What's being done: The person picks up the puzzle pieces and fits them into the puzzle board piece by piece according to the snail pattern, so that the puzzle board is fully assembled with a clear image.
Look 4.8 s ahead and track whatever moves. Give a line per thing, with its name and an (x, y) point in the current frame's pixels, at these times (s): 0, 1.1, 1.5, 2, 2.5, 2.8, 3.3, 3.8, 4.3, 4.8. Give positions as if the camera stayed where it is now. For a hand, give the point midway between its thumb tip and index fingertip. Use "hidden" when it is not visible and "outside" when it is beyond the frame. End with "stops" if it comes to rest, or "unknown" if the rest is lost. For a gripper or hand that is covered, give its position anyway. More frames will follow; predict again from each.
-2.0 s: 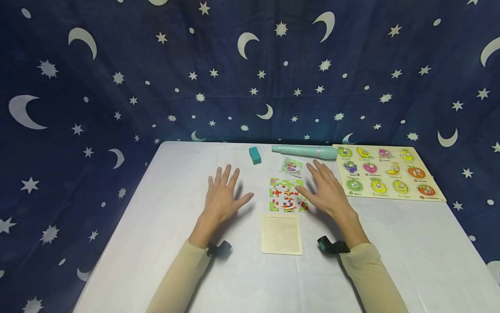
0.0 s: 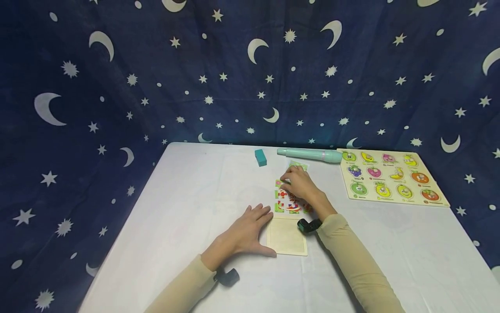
green corner puzzle piece with pink spot: (280, 183) (279, 183) (278, 181) (281, 181) (281, 193) (281, 201) (278, 211) (277, 220) stops
right hand: (282, 184) (284, 184) (283, 180) (286, 180) (287, 191) (285, 199) (282, 211) (283, 218) (281, 222) (282, 223)

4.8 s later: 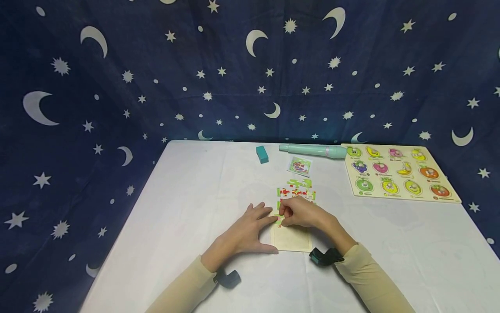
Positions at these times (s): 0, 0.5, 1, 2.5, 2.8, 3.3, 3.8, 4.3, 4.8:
right hand: (284, 222) (284, 221) (285, 200) (300, 183) (299, 184) (299, 183) (299, 181) (298, 181) (296, 188)

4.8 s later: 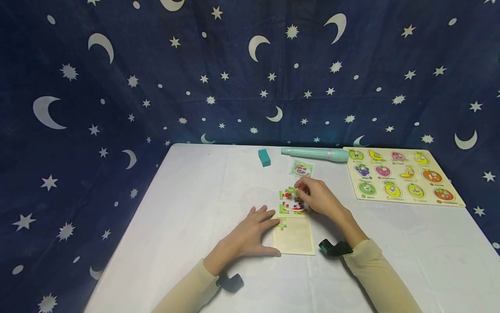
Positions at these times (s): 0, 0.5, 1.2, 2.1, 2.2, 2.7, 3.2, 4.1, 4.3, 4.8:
green edge puzzle piece with red marks: (292, 192) (290, 205) (289, 220) (291, 223) stops
right hand: (298, 191) (299, 203) (297, 219) (293, 225) (294, 225) (293, 225) (293, 226) (295, 211) (297, 205) (300, 192)

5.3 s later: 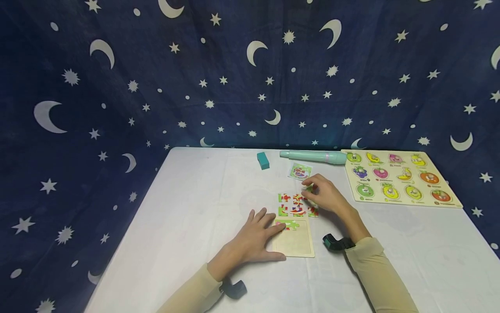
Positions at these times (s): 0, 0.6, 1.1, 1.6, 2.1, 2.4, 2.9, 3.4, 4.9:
light green corner puzzle piece: (309, 189) (309, 188) (309, 188) (308, 186) (306, 186) (304, 187) (302, 196) (302, 206) (301, 223)
right hand: (305, 189) (311, 188) (313, 189) (313, 187) (311, 184) (309, 186) (308, 194) (306, 205) (304, 224)

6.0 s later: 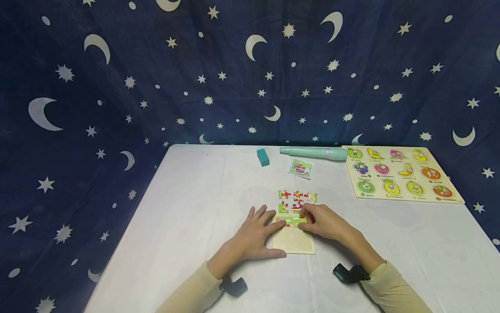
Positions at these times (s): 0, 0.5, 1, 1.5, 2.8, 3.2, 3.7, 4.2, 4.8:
right hand: (303, 225) (303, 226) (303, 223) (304, 221) (303, 216) (299, 206) (291, 198) stops

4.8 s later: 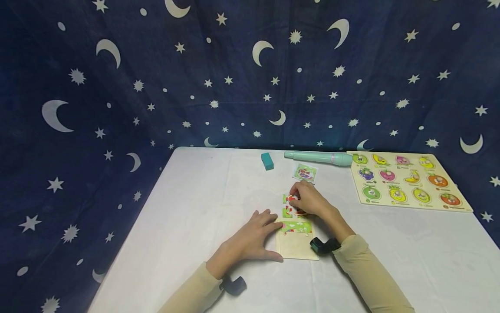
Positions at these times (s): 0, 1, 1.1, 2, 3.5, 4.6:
green and red edge puzzle piece: (289, 199) (289, 198) (289, 199) (289, 210) (291, 212) (288, 231)
right hand: (292, 200) (293, 198) (294, 199) (295, 209) (299, 212) (296, 231)

